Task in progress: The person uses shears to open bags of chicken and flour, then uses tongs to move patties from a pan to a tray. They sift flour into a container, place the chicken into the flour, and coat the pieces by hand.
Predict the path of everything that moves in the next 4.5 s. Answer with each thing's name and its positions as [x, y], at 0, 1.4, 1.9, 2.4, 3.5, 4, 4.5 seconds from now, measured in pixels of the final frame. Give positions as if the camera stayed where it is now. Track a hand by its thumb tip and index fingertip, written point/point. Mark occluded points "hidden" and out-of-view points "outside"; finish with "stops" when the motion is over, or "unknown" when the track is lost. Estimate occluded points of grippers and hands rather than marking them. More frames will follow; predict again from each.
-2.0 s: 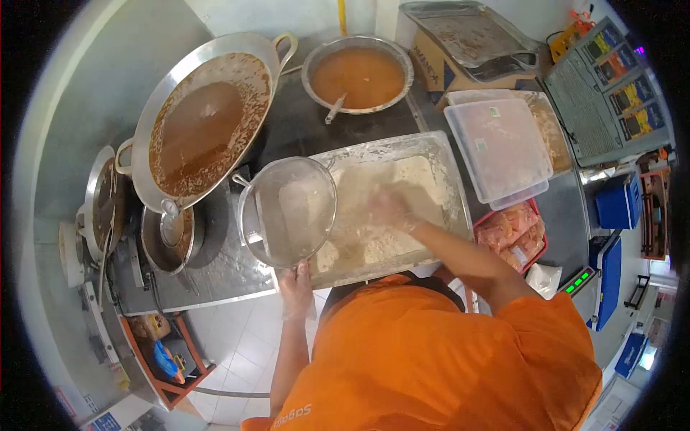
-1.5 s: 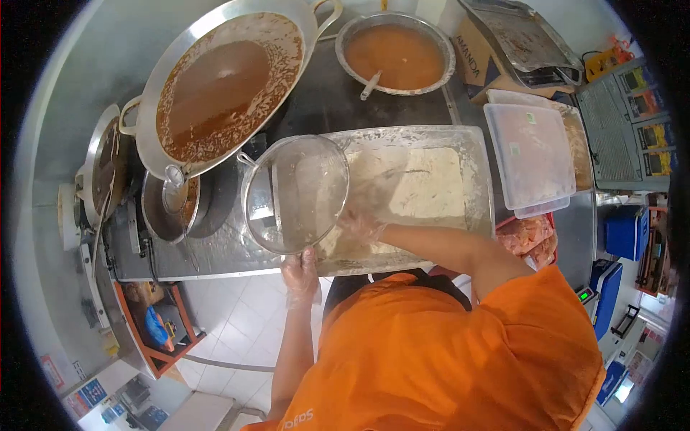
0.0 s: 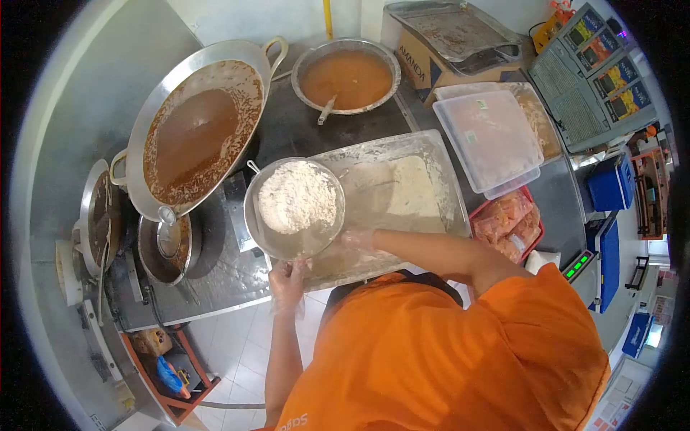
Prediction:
round metal mesh sieve: [294, 208] [296, 209] [296, 208] [293, 206] [301, 221] [324, 213] [290, 206]
right hand: [341, 244]/[339, 235] [422, 201]/[424, 198] [336, 248]/[334, 239] [311, 239]/[306, 228] [363, 203]/[350, 201] [383, 199]/[380, 188] [358, 212]/[359, 193]

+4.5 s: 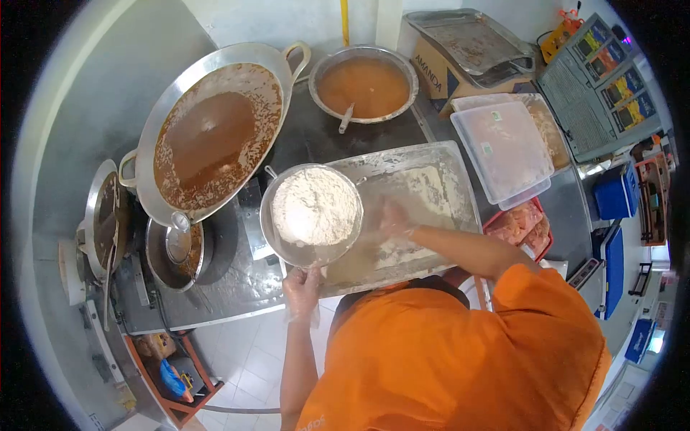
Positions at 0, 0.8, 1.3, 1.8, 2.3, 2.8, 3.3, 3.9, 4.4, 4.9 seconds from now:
round metal mesh sieve: [312, 215] [303, 219] [305, 222] [342, 231] [354, 231] [373, 222] [397, 232] [390, 215] [383, 216] [388, 220]
left hand: [319, 266]/[317, 269] [310, 271]/[309, 268] [314, 277]/[314, 282] [332, 274]/[327, 276] [340, 273]/[335, 280] [361, 267]/[370, 275] [328, 339]/[335, 336] [244, 370]/[248, 374] [236, 356]/[241, 358] [244, 354]/[249, 357]
right hand: [375, 221]/[376, 203] [319, 268]/[310, 250] [326, 247]/[321, 239] [396, 186]/[380, 190] [433, 193]/[433, 197] [378, 259]/[362, 264] [418, 257]/[412, 259] [401, 250]/[406, 249] [400, 257]/[404, 254] [398, 260]/[398, 258]

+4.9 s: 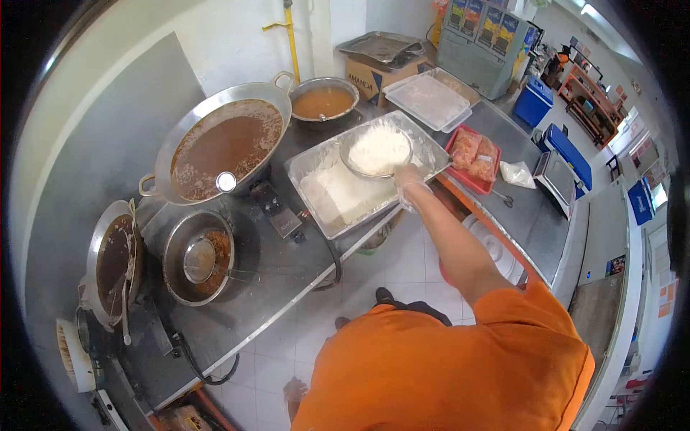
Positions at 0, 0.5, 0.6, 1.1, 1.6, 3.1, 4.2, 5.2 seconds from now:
left hand: [294, 375]/[300, 379] [299, 373]/[303, 373] [299, 373]/[302, 373] [303, 378]/[309, 384] [310, 385]/[312, 387] [303, 377]/[306, 379] [308, 383]/[309, 384] [314, 383]/[314, 385]

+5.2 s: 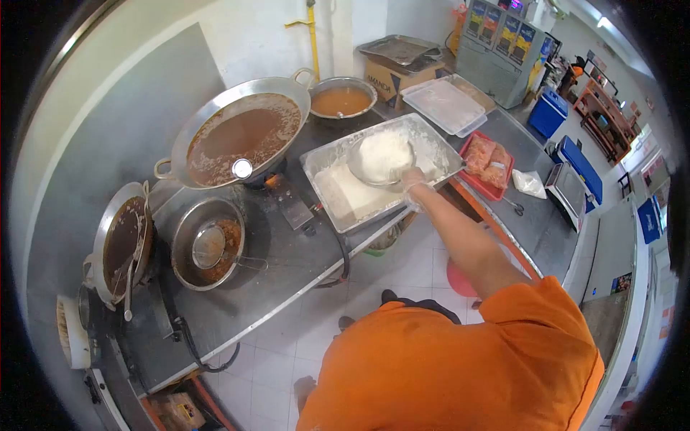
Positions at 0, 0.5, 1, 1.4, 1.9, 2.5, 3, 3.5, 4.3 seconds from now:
round metal mesh sieve: [382, 157] [392, 153] [390, 158] [393, 156] [395, 157] [393, 154] [382, 159] [392, 146] [397, 151]
left hand: [312, 378]/[312, 381] [313, 376]/[317, 379] [304, 354]/[305, 356] [388, 205]/[377, 188] [399, 163]/[388, 149] [396, 163]/[388, 149] [398, 165]/[391, 152] [409, 161]/[395, 139] [400, 162]/[394, 145]
right hand: [404, 174]/[404, 179] [409, 179]/[409, 184] [404, 186]/[407, 188] [409, 184]/[412, 189] [413, 173]/[414, 183] [414, 169]/[415, 174] [406, 173]/[411, 178] [413, 162]/[415, 169] [412, 169]/[413, 176]

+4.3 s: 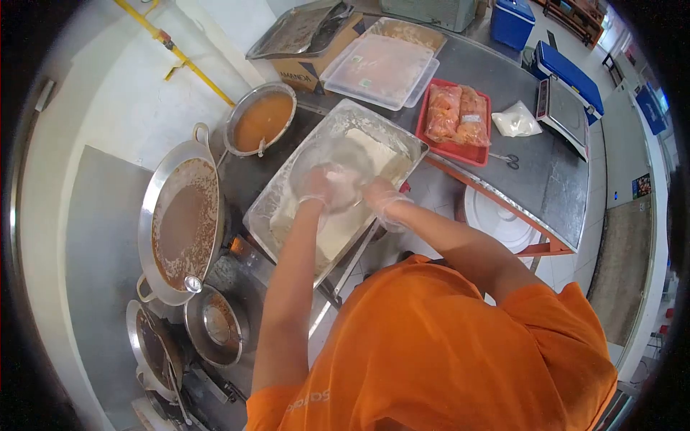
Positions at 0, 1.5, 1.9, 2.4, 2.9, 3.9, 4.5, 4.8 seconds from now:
round metal mesh sieve: [332, 175] [327, 185] [330, 183] [326, 180] [342, 162] [336, 182] [320, 194] [318, 196]
left hand: [342, 186]/[329, 164] [344, 183]/[337, 168] [346, 183]/[335, 161] [357, 182]/[330, 156] [328, 172]/[325, 168] [283, 208]/[305, 196] [341, 200]/[330, 189] [350, 192]/[335, 184]
right hand: [358, 191]/[364, 194] [349, 198]/[348, 196] [363, 195]/[360, 196] [360, 194]/[363, 198] [369, 186]/[375, 189] [374, 193]/[383, 192] [358, 208]/[364, 211] [359, 213]/[359, 212]

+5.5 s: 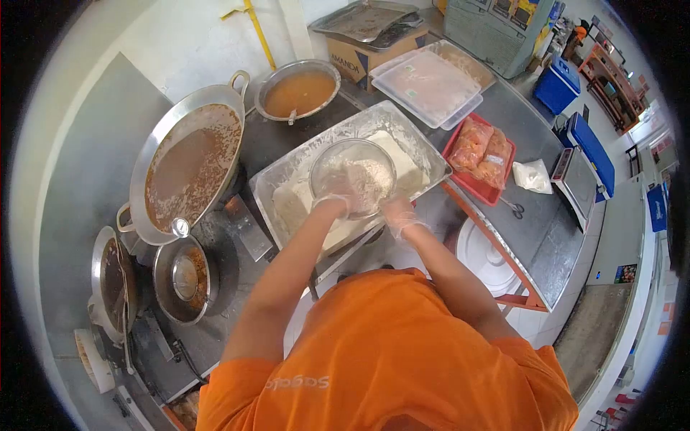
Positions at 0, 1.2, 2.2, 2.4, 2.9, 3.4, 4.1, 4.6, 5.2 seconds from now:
round metal mesh sieve: [353, 178] [346, 174] [366, 152] [353, 167] [439, 202] [419, 267] [363, 230] [361, 233] [310, 390]
left hand: [361, 196]/[353, 180] [353, 179]/[349, 167] [289, 176]/[311, 175] [287, 174]/[308, 172] [274, 265]/[274, 250] [325, 382]/[319, 373] [401, 406]/[401, 406] [406, 402]/[404, 403] [344, 371]/[351, 357]
right hand: [376, 201]/[384, 206] [374, 196]/[381, 199] [379, 193]/[382, 198] [382, 196]/[385, 202] [481, 221]/[475, 219] [454, 271]/[455, 268] [388, 240]/[389, 237] [390, 243]/[394, 240] [366, 385]/[365, 378]

